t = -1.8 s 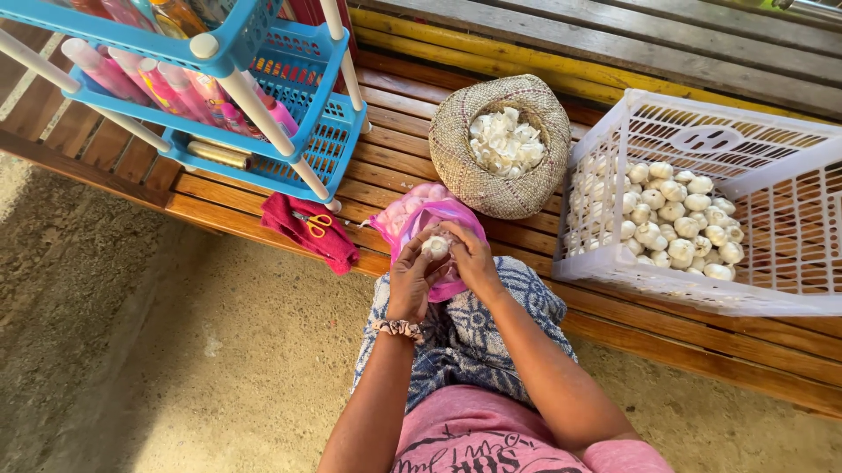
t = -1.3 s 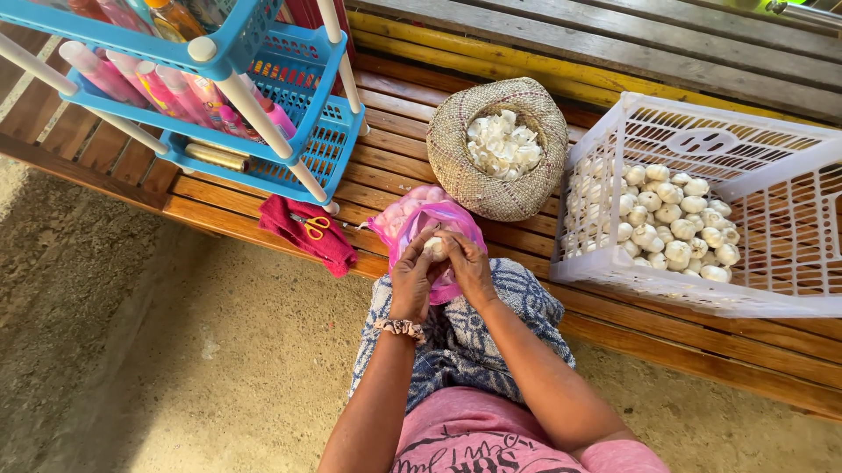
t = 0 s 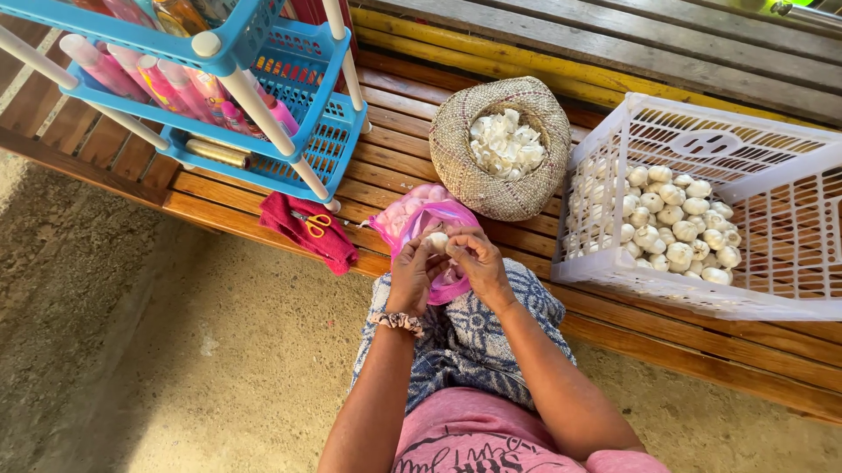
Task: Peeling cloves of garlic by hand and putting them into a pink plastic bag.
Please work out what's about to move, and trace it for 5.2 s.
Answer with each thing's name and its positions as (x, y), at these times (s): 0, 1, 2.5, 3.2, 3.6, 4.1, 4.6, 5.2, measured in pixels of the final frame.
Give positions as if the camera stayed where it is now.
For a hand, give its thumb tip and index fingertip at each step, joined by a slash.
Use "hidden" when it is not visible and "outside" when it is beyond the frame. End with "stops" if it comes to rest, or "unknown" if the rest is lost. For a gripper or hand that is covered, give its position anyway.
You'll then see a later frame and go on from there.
white garlic bulb: (438, 242) (433, 239) (423, 234) (434, 243) stops
left hand: (426, 241)/(433, 236) (423, 242)/(428, 228) (413, 237)/(418, 226) (416, 242)/(432, 241) (424, 241)/(436, 230) (442, 249)/(440, 231) (429, 243)/(434, 231) (423, 244)/(430, 237)
right hand: (450, 248)/(447, 247) (455, 251)/(452, 242) (449, 255)/(446, 245) (439, 253)/(435, 232) (437, 246)/(435, 237) (444, 244)/(445, 239) (441, 246)/(437, 228) (443, 240)/(438, 236)

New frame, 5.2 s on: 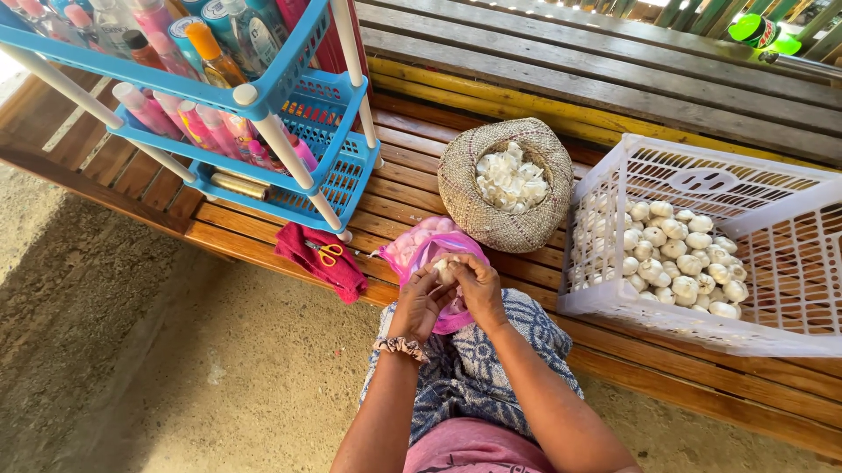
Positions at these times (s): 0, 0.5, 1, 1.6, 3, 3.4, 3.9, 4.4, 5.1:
white garlic bulb: (445, 271) (447, 277) (435, 275) (431, 274) (464, 274) (477, 265) (700, 233) hidden hidden
left hand: (433, 269)/(440, 263) (437, 277)/(444, 266) (424, 270)/(440, 256) (421, 265)/(428, 270) (444, 272)/(452, 266) (450, 276)/(451, 273) (453, 293)/(456, 280) (437, 291)/(439, 280) (447, 279)/(447, 271)
right hand: (452, 265)/(447, 261) (456, 253)/(457, 249) (464, 255)/(462, 253) (449, 275)/(449, 265) (465, 282)/(472, 255) (472, 279)/(476, 255) (695, 245)/(698, 222) (686, 231)/(666, 222) (660, 218)/(657, 219)

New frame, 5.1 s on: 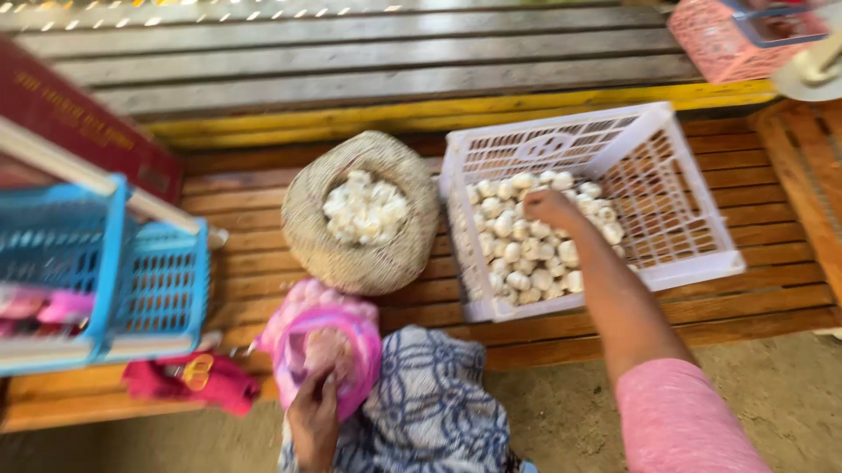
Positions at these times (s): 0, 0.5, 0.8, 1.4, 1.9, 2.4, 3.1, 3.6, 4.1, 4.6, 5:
white garlic bulb: hidden hidden hidden hidden (319, 368) (306, 358) (313, 354) (314, 363) (309, 360) (302, 361) (299, 360)
left hand: (331, 379)/(330, 365) (310, 370)/(258, 363) (292, 379)/(278, 369) (276, 369)/(274, 361) (290, 398)/(239, 368) (290, 391)/(282, 367) (323, 352)/(309, 337) (323, 364)/(309, 343) (321, 362)/(310, 342) (309, 371)/(289, 352) (291, 361)/(295, 351)
right hand: (528, 208)/(526, 209) (331, 369)/(326, 365) (340, 362)/(332, 345) (332, 378)/(325, 363) (322, 394)/(310, 362) (310, 353)/(308, 356) (321, 359)/(308, 345) (312, 357)/(307, 352) (311, 352)/(312, 359) (315, 350)/(310, 337) (293, 375)/(287, 357)

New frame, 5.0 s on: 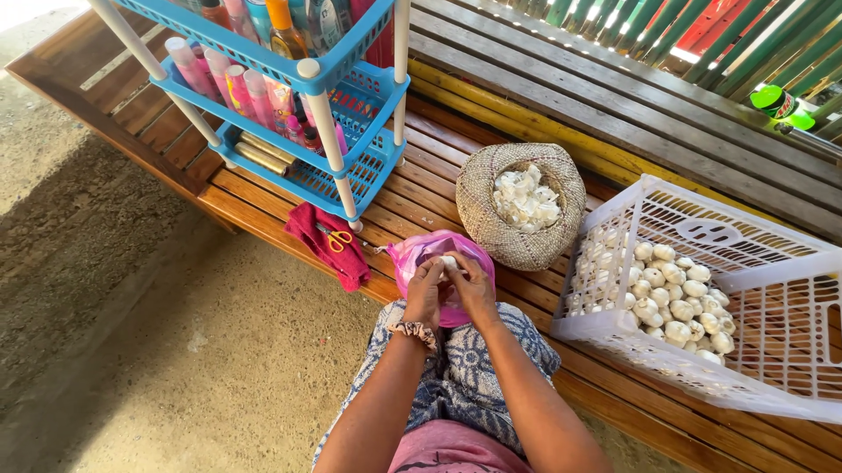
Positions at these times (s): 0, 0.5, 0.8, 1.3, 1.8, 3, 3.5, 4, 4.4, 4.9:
left hand: (438, 262)/(440, 258) (437, 267)/(443, 254) (440, 270)/(443, 254) (429, 265)/(434, 247) (440, 274)/(442, 253) (440, 266)/(446, 263) (426, 260)/(440, 254) (425, 257)/(449, 248) (415, 253)/(442, 249) (424, 258)/(457, 259)
right hand: (447, 266)/(446, 254) (459, 257)/(453, 255) (451, 266)/(446, 260) (460, 268)/(459, 267) (451, 272)/(451, 267) (454, 266)/(452, 259) (467, 281)/(464, 271) (449, 277)/(452, 259) (466, 272)/(469, 271) (442, 278)/(445, 253)

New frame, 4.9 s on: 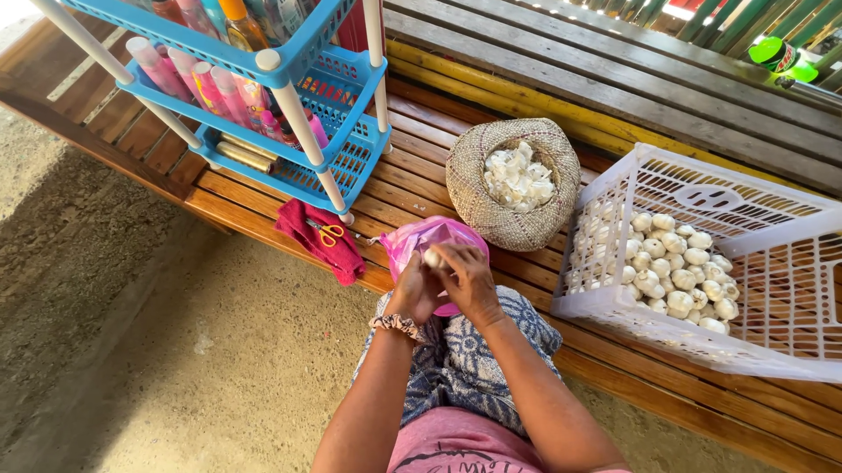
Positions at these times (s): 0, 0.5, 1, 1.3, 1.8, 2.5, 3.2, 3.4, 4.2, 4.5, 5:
white garlic bulb: (433, 258) (545, 233) (692, 253) hidden hidden hidden hidden hidden hidden hidden hidden
left hand: (415, 249)/(449, 247) (458, 272)/(461, 261) (448, 273)/(447, 264) (452, 272)/(446, 263) (457, 271)/(453, 258) (463, 274)/(451, 251) (463, 265)/(450, 246) (473, 261)/(463, 242) (444, 247)/(453, 239) (445, 249)/(451, 244) (439, 253)/(447, 247)
right hand: (433, 269)/(434, 242) (568, 237)/(549, 227) (701, 242)/(702, 245) (699, 234)/(694, 230) (474, 283)/(469, 269) (475, 280)/(471, 268) (479, 275)/(475, 262) (488, 271)/(484, 256) (453, 253)/(446, 245) (453, 250)/(446, 254) (450, 253)/(449, 256)

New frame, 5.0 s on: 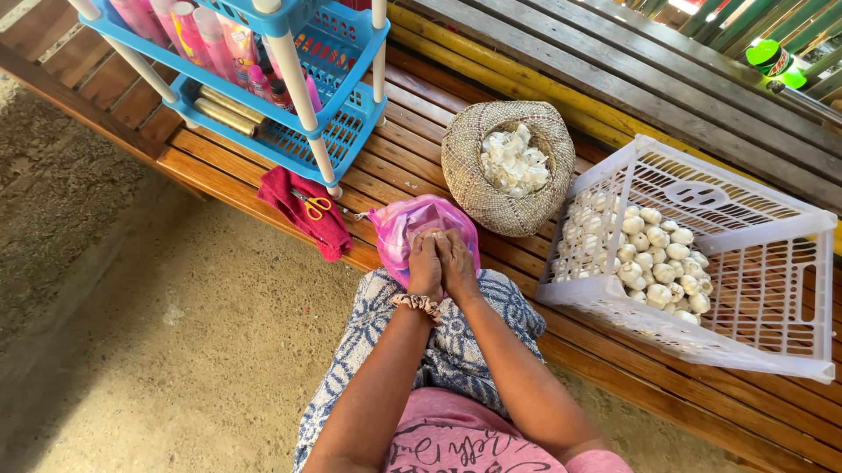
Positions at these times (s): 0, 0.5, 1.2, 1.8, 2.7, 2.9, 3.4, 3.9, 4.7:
left hand: (429, 235)/(438, 229) (429, 234)/(441, 231) (432, 232)/(443, 227) (423, 233)/(438, 225) (426, 238)/(430, 224) (425, 240)/(433, 227) (428, 239)/(432, 229) (425, 235)/(431, 229) (449, 245)/(431, 231)

